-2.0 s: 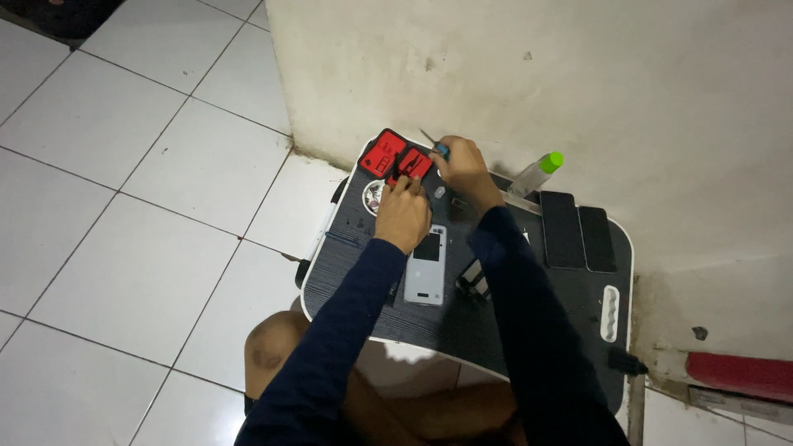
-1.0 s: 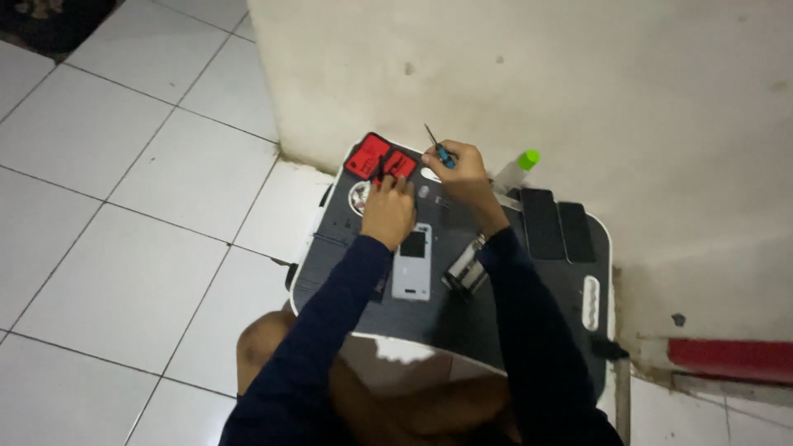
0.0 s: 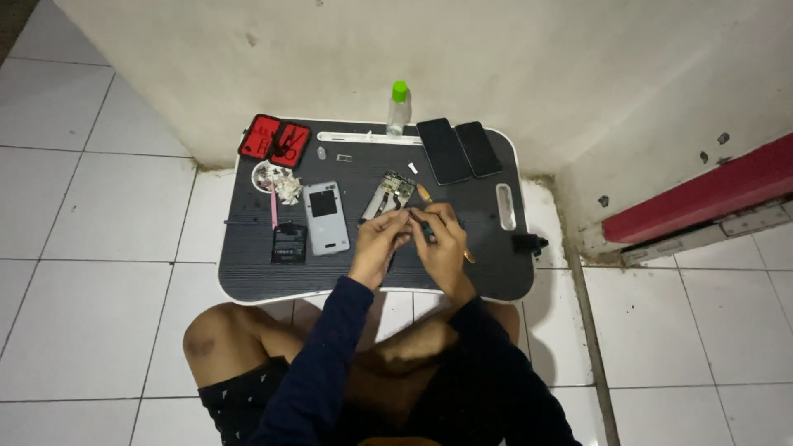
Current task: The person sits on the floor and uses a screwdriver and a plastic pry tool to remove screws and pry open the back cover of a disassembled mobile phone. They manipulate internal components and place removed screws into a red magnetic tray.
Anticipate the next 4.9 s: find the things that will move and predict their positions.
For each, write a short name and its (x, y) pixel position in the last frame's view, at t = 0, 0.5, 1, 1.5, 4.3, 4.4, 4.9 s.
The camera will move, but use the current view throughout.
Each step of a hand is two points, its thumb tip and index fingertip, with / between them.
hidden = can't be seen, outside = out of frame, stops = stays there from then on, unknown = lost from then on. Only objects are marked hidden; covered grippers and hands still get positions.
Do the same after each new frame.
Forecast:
blue-handled screwdriver: (428, 230) (432, 232) (432, 226) (437, 232) (431, 245) stops
right hand: (414, 217)/(413, 211) (414, 217)/(415, 215) (431, 228)/(425, 219) (429, 231)/(421, 218) (429, 243)/(423, 232) stops

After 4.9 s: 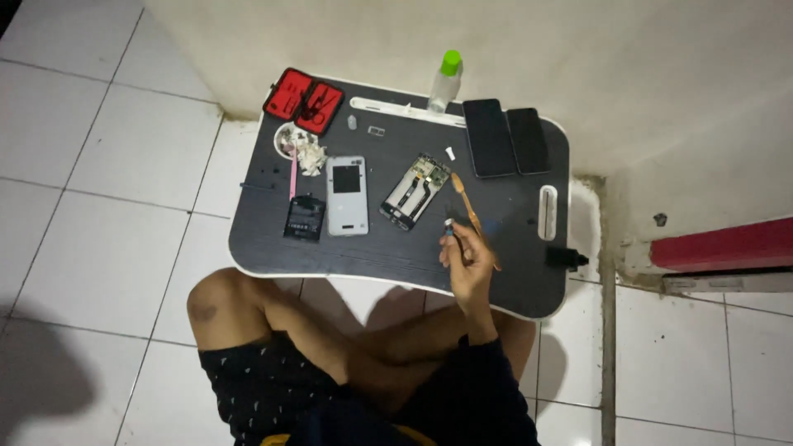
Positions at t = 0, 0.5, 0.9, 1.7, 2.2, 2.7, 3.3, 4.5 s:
blue-handled screwdriver: (455, 238) (456, 232) (460, 232) (464, 233) (434, 219) (425, 235) hidden hidden
opened phone with exposed circuit board: (414, 191) (414, 191) (414, 191) (418, 183) (405, 183) stops
right hand: (450, 237)/(448, 222) (450, 236)/(449, 221) (453, 232)/(454, 217) (456, 228)/(457, 215) (434, 215)/(444, 202) (422, 227)/(442, 208) (422, 216)/(433, 196) (401, 176)/(405, 145)

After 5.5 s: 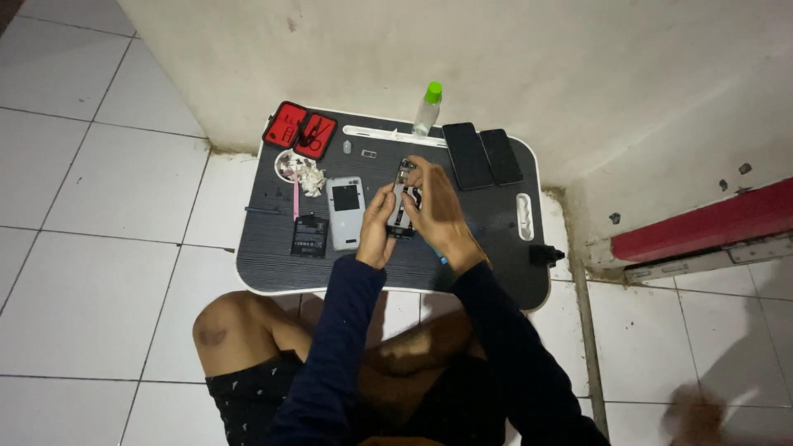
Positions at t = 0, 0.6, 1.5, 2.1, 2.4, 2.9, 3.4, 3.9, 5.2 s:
right hand: (406, 195)/(410, 160) (409, 197)/(407, 164) (423, 202)/(420, 184) (418, 215)/(413, 204) (421, 237)/(419, 226) (456, 247)/(454, 237) (452, 246)/(452, 237) stops

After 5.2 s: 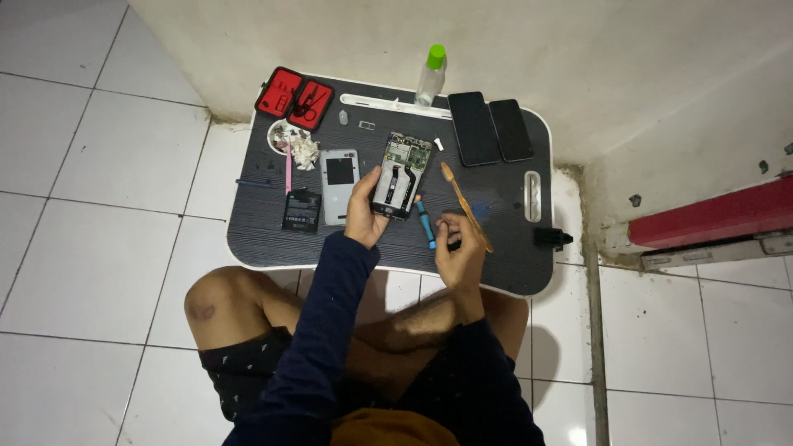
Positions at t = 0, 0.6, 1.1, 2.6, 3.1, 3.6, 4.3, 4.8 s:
blue-handled screwdriver: (424, 219) (424, 219) (424, 219) (469, 216) (464, 185) stops
left hand: (386, 160)/(387, 169) (387, 160)/(388, 169) (387, 161)/(389, 167) (374, 162)/(396, 155) (382, 164)/(402, 160) stops
right hand: (445, 224)/(443, 217) (445, 224)/(442, 218) (446, 225)/(443, 219) (469, 223)/(472, 217) (473, 189)/(473, 184) stops

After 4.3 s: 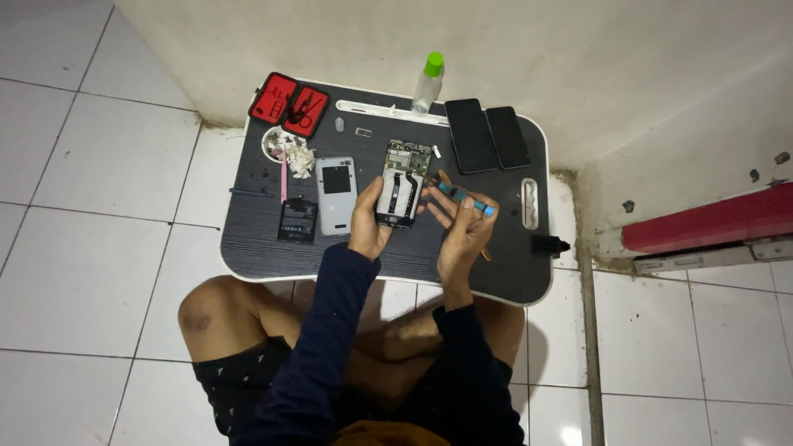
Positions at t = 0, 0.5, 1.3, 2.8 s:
blue-handled screwdriver: (462, 196) (461, 195) (463, 198) (440, 195)
right hand: (469, 200)/(470, 195) (470, 201)/(471, 195) (470, 202)/(472, 197) (445, 201)/(450, 192)

